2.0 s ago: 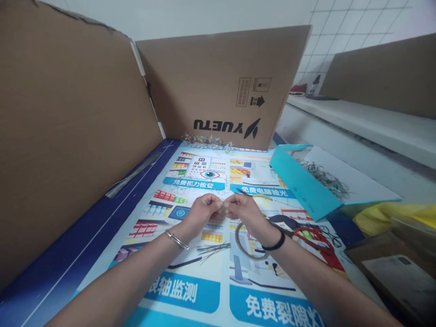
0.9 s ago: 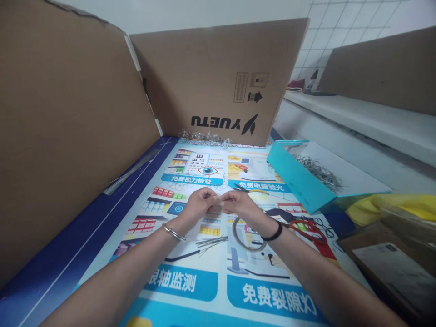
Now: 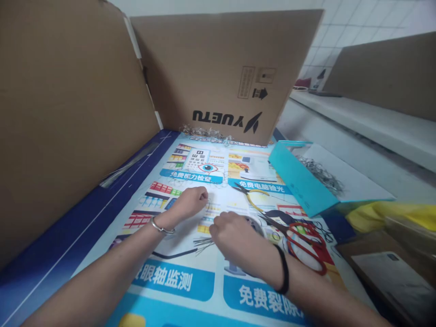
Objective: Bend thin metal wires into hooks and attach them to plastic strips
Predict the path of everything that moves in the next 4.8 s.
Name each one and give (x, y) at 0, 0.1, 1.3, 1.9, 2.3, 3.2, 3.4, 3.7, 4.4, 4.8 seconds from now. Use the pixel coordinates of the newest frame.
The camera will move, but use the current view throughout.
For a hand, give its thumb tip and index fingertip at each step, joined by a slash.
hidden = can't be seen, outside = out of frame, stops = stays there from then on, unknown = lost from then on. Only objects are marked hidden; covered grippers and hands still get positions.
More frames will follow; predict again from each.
thin metal wire piece: hidden hidden hidden (207, 232) (207, 227) (219, 211) (221, 209) (220, 204) stops
left hand: (204, 200)/(207, 202) (204, 200)/(206, 202) (206, 211)/(208, 213) (202, 227)/(205, 236) (201, 224)/(202, 232) (207, 211)/(206, 217) (210, 211)/(210, 216) (208, 205)/(210, 208) (220, 198)/(218, 201) (221, 198)/(219, 201)
right hand: (220, 234)/(220, 238) (215, 242)/(214, 247) (221, 232)/(220, 237) (216, 235)/(214, 246) (220, 234)/(220, 245) (229, 215)/(227, 221) (229, 211)/(229, 217) (229, 205)/(224, 210) (221, 200)/(222, 201) (220, 200)/(223, 201)

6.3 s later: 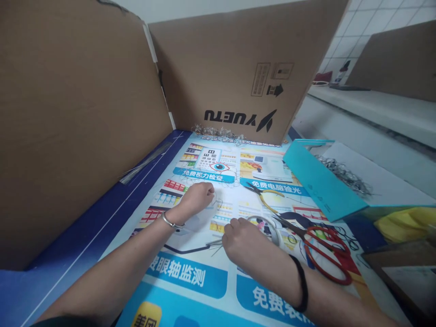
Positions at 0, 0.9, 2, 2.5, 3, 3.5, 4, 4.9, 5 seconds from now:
bunch of straight thin wires: (217, 244) (216, 245) (220, 256) stops
thin metal wire piece: hidden hidden (229, 213) (232, 208) (233, 203) (233, 204) (224, 199) (217, 190) (217, 190)
left hand: (210, 195)/(212, 196) (209, 194)/(206, 197) (215, 213)/(216, 220) (219, 211)/(222, 215) (229, 203)/(230, 205) (233, 202)/(230, 203) (214, 195)/(218, 201) (211, 188)/(212, 189) (211, 188)/(212, 189)
right hand: (234, 243)/(233, 247) (232, 249)/(232, 252) (240, 219)/(238, 224) (241, 211)/(238, 216) (235, 205)/(237, 204) (233, 203)/(238, 204) (232, 218)/(231, 222) (221, 261)/(220, 266) (223, 262)/(219, 265)

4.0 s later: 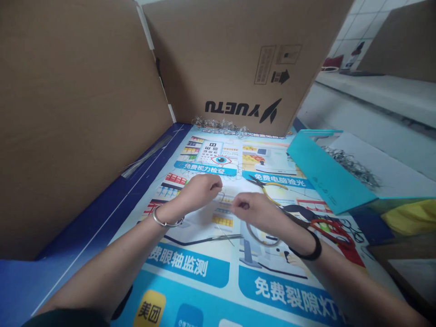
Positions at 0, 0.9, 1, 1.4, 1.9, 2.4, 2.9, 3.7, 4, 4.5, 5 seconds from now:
thin metal wire piece: (225, 192) (218, 183) (219, 183) hidden hidden hidden hidden hidden hidden hidden hidden
thin metal wire piece: hidden hidden hidden (224, 221) (232, 203) (234, 201) (234, 200) (234, 196) (234, 195) (234, 195) (234, 188)
left hand: (215, 188)/(219, 194) (212, 181)/(214, 182) (212, 182)/(214, 182) (214, 181)/(214, 183) (225, 203)/(221, 211) (220, 201)/(221, 207) (222, 198)/(223, 203) (226, 193)/(228, 197) (232, 191)/(229, 193) (233, 192)/(230, 195) (227, 188)/(226, 190)
right hand: (234, 211)/(234, 215) (224, 252)/(222, 258) (225, 254)/(221, 257) (236, 227)/(231, 231) (243, 207)/(239, 210) (244, 204)/(242, 210) (243, 203)/(242, 209) (240, 198)/(239, 200) (235, 196)/(240, 197) (235, 193)/(241, 195) (241, 192)/(241, 193)

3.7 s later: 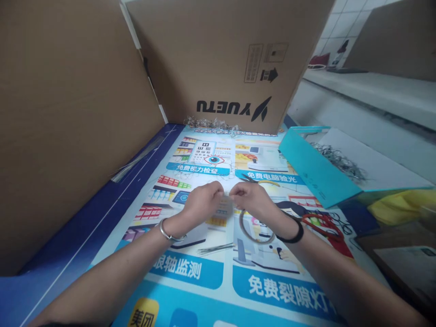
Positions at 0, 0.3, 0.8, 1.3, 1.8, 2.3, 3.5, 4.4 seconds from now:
bunch of straight thin wires: (216, 248) (216, 248) (216, 248) (216, 248) (230, 248) (232, 250) (230, 252) (222, 256)
left hand: (218, 193)/(221, 197) (224, 191)/(222, 193) (225, 192)/(223, 195) (219, 188)/(218, 190) (226, 247)/(222, 245) (220, 245)/(222, 251) (226, 249)/(217, 261) (208, 234)/(209, 244)
right hand: (233, 198)/(231, 200) (227, 196)/(232, 197) (226, 193)/(232, 195) (233, 191)/(234, 192) (237, 192)/(235, 195) (233, 208)/(234, 216) (244, 241)/(250, 250) (243, 227)/(248, 233)

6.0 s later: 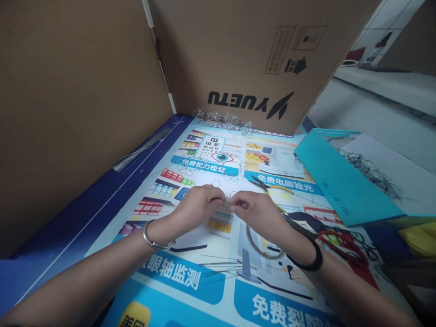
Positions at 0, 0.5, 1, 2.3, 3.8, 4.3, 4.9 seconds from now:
thin metal wire piece: hidden hidden hidden (221, 231) (230, 206) stops
left hand: (219, 200)/(224, 206) (230, 199)/(227, 202) (225, 204)/(225, 207) (217, 222)/(210, 228) (214, 210)/(218, 214) (221, 208)/(223, 209) (228, 205)/(224, 206)
right hand: (236, 207)/(232, 210) (229, 205)/(233, 206) (232, 208)/(231, 211) (232, 247)/(228, 252) (239, 209)/(235, 216) (232, 207)/(233, 207) (230, 202)/(233, 203)

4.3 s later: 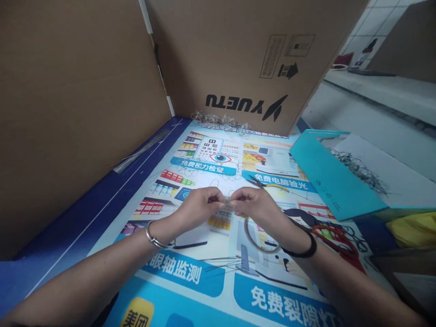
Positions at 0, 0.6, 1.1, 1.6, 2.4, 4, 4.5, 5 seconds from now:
thin metal wire piece: (228, 202) (227, 201) (225, 200) (209, 193) (206, 196) hidden hidden hidden
left hand: (220, 205)/(222, 206) (227, 202)/(223, 203) (214, 201)/(217, 204) (196, 201)/(198, 205) (197, 198)/(192, 201) (204, 241)/(202, 250) (213, 258)/(203, 259) (207, 190)/(201, 197)
right hand: (230, 204)/(231, 204) (228, 200)/(231, 200) (232, 210)/(230, 211) (239, 262)/(234, 269) (234, 267)/(230, 270) (240, 236)/(245, 245) (275, 194)/(276, 188) (274, 195)/(269, 186)

